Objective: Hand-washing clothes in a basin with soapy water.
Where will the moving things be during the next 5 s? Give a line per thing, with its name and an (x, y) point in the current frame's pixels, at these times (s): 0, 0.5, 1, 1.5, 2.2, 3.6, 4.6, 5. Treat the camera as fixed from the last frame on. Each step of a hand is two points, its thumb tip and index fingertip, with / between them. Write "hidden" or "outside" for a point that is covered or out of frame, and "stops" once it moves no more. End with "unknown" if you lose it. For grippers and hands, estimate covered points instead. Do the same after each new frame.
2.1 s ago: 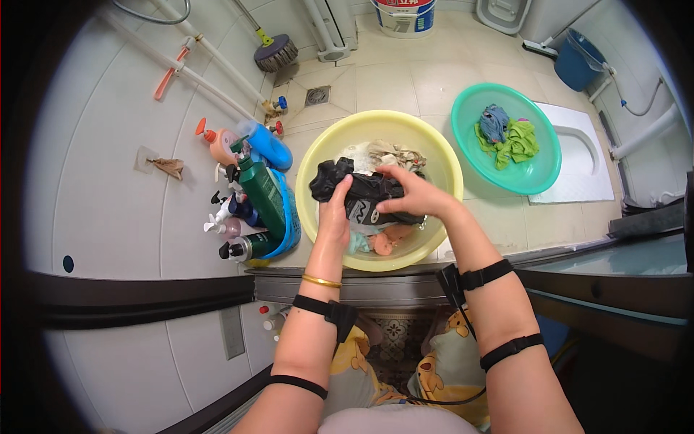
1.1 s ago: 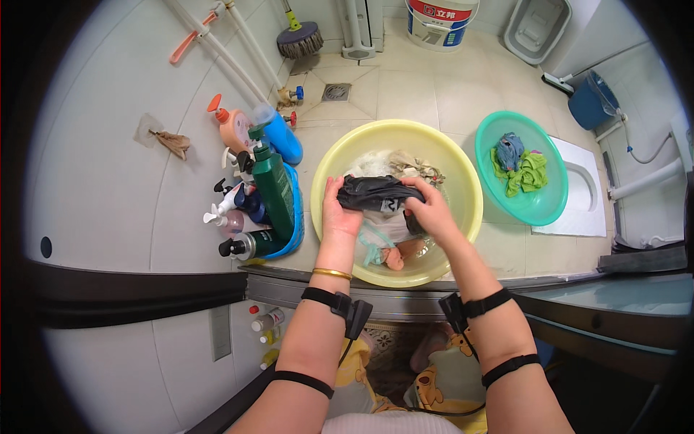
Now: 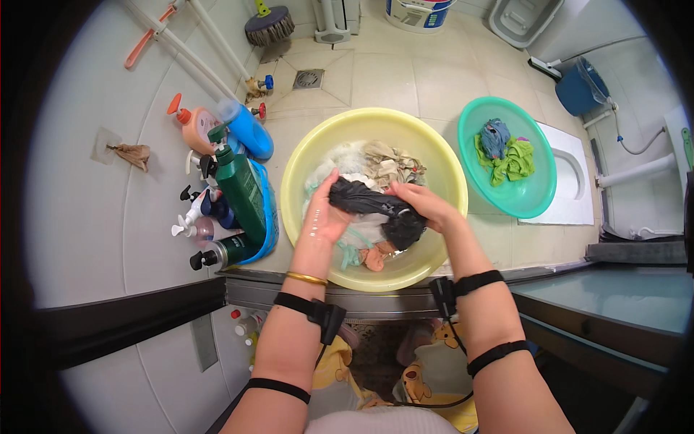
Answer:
black garment: (382, 208) (387, 194) (399, 234) (395, 212) (354, 198) (383, 214) (395, 211) (375, 211)
left hand: (337, 172)/(344, 172) (336, 179)/(341, 180) (364, 186)/(385, 197) (325, 184)/(342, 194) (300, 174)/(320, 161) (346, 176)/(360, 183) (334, 191)/(355, 197) (336, 189)/(343, 181)
right hand: (395, 185)/(393, 195) (400, 181)/(394, 176) (382, 184)/(391, 184) (333, 204)/(339, 204) (382, 232)/(377, 216) (402, 168)/(399, 182) (340, 204)/(343, 206) (404, 173)/(394, 171)

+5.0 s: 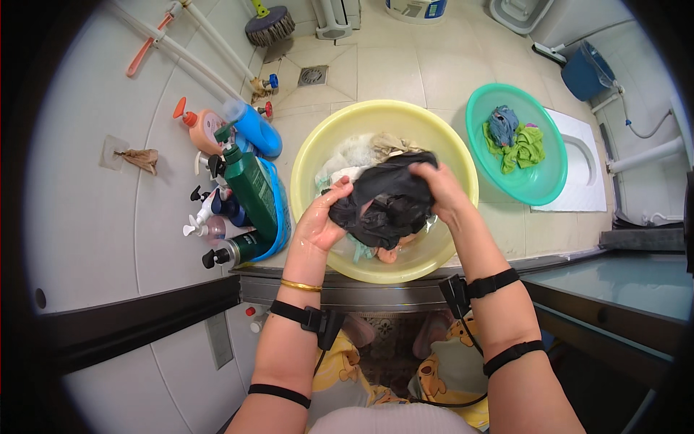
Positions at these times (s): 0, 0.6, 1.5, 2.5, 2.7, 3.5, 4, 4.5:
black garment: (385, 202) (392, 208) (376, 207) (392, 211) (358, 200) (383, 216) (417, 180) (427, 194)
white garment: (343, 178) (343, 178) (343, 178) (343, 178) (343, 178) (343, 178) (343, 178) (366, 188)
left hand: (345, 181)/(352, 173) (324, 199)/(336, 200) (323, 176)/(332, 184) (397, 213)/(391, 214) (293, 169)/(315, 152) (369, 178)/(380, 184) (359, 194)/(339, 173) (369, 214)/(354, 180)
right hand: (412, 163)/(403, 162) (316, 226)/(323, 220) (411, 160)/(403, 167) (387, 151)/(384, 167) (392, 201)/(391, 188) (384, 182)/(391, 188) (452, 143)/(441, 133) (469, 143)/(460, 138)

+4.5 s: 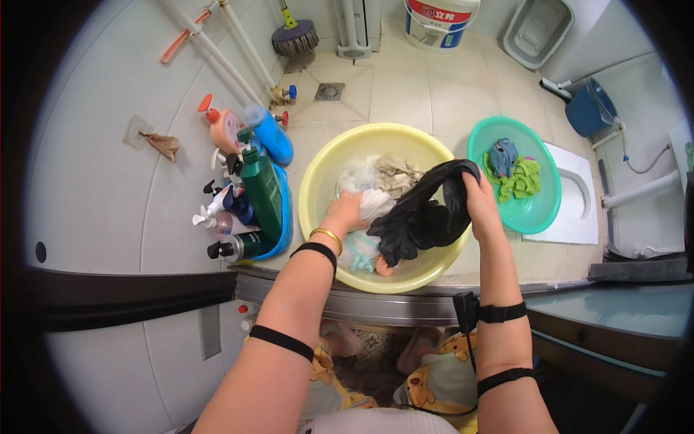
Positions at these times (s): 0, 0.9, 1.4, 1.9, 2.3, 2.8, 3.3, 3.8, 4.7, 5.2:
black garment: (425, 215) (443, 182) (408, 109) (282, 200) (340, 186) (406, 201) (392, 246) (423, 187) (399, 216) (385, 183)
white garment: (371, 203) (361, 219) (362, 229) (367, 234) (358, 232) (350, 212) (350, 206) (361, 205) stops
left hand: (369, 229)/(359, 197) (377, 255)/(389, 253) (408, 261)/(420, 248) (404, 265)/(418, 250) (408, 264)/(419, 251) (368, 210)/(366, 192) (367, 214)/(370, 201) (363, 216)/(362, 205) (371, 211)/(371, 202) (369, 214)/(367, 203)
right hand: (467, 171)/(460, 166) (503, 135)/(491, 134) (490, 11)/(459, 17) (362, 173)/(357, 170) (379, 197)/(370, 197) (431, 198)/(431, 187) (407, 258)/(402, 244) (436, 182)/(435, 171) (418, 200)/(415, 187) (444, 176)/(424, 165)

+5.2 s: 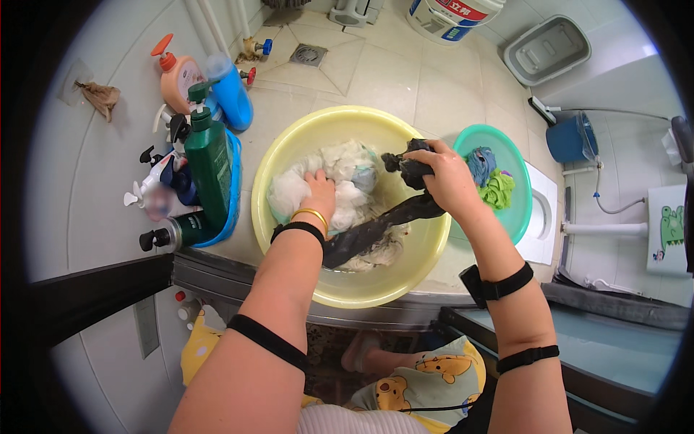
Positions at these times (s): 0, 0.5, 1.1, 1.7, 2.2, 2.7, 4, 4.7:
black garment: (399, 208) (372, 223) (384, 230) (384, 230) (383, 213) (358, 222) (356, 226) (381, 226)
white garment: (323, 195) (322, 197) (316, 202) (299, 207) stops
light gray-blue cloth: (364, 177) (364, 177) (364, 179) (371, 154) (328, 150) stops
left hand: (325, 200)/(325, 186) (323, 200)/(324, 189) (324, 206)/(330, 189) (353, 278)/(345, 252) (346, 263)/(342, 243) (347, 188)/(369, 201) (361, 229)/(352, 215) (343, 218)/(324, 204)
right hand: (426, 179)/(407, 162) (374, 237)/(368, 213) (366, 183)/(374, 179) (399, 119)/(398, 133) (403, 217)/(408, 206) (357, 243)/(360, 224) (368, 221)/(370, 215) (418, 202)/(416, 188)

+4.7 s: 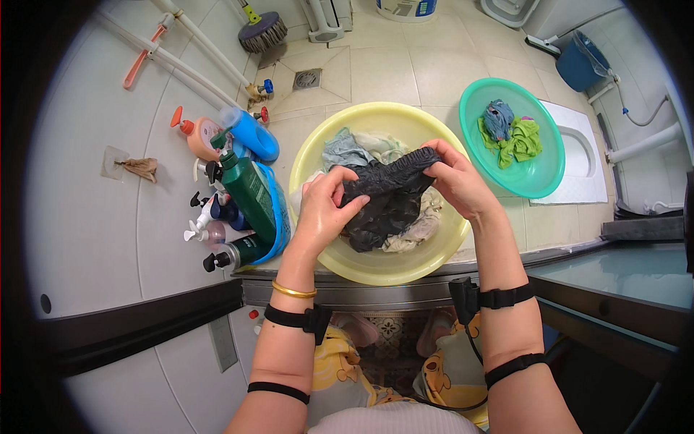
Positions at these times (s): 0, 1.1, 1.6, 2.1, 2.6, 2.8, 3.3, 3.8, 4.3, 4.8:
black garment: (385, 195) (381, 197) (377, 188) (392, 203) (389, 193) (384, 198) (369, 209) (361, 200) (347, 193) (377, 191)
left hand: (363, 202)/(343, 195) (362, 180)/(358, 182) (346, 180)/(373, 192) (367, 165)/(374, 176) (343, 186)/(365, 186) (326, 183)/(348, 198) (348, 177)/(364, 183) (345, 175)/(348, 165) (335, 194)/(351, 186) (359, 184)/(371, 183)
right hand: (424, 168)/(419, 156) (413, 176)/(407, 156) (361, 185)/(373, 190) (400, 170)/(404, 181) (348, 195)/(359, 195) (331, 196)/(343, 204) (362, 170)/(371, 185) (361, 223)/(363, 180) (326, 234)/(326, 217) (362, 181)/(368, 186)

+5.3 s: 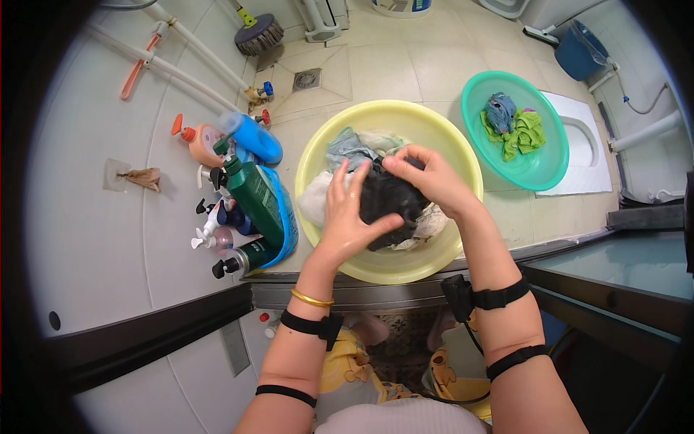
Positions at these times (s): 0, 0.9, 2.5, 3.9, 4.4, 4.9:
black garment: (388, 197) (377, 186) (410, 222) (406, 207) (394, 224) (410, 202)
left hand: (392, 207)/(369, 171) (370, 210)/(377, 196) (381, 180)/(397, 183) (348, 192)/(365, 203) (369, 180)/(384, 184) (350, 190)/(368, 198)
right hand: (387, 167)/(391, 172) (338, 235)/(346, 225) (387, 178)/(392, 187) (338, 220)/(350, 227) (385, 181)/(379, 185) (341, 222)/(354, 218)

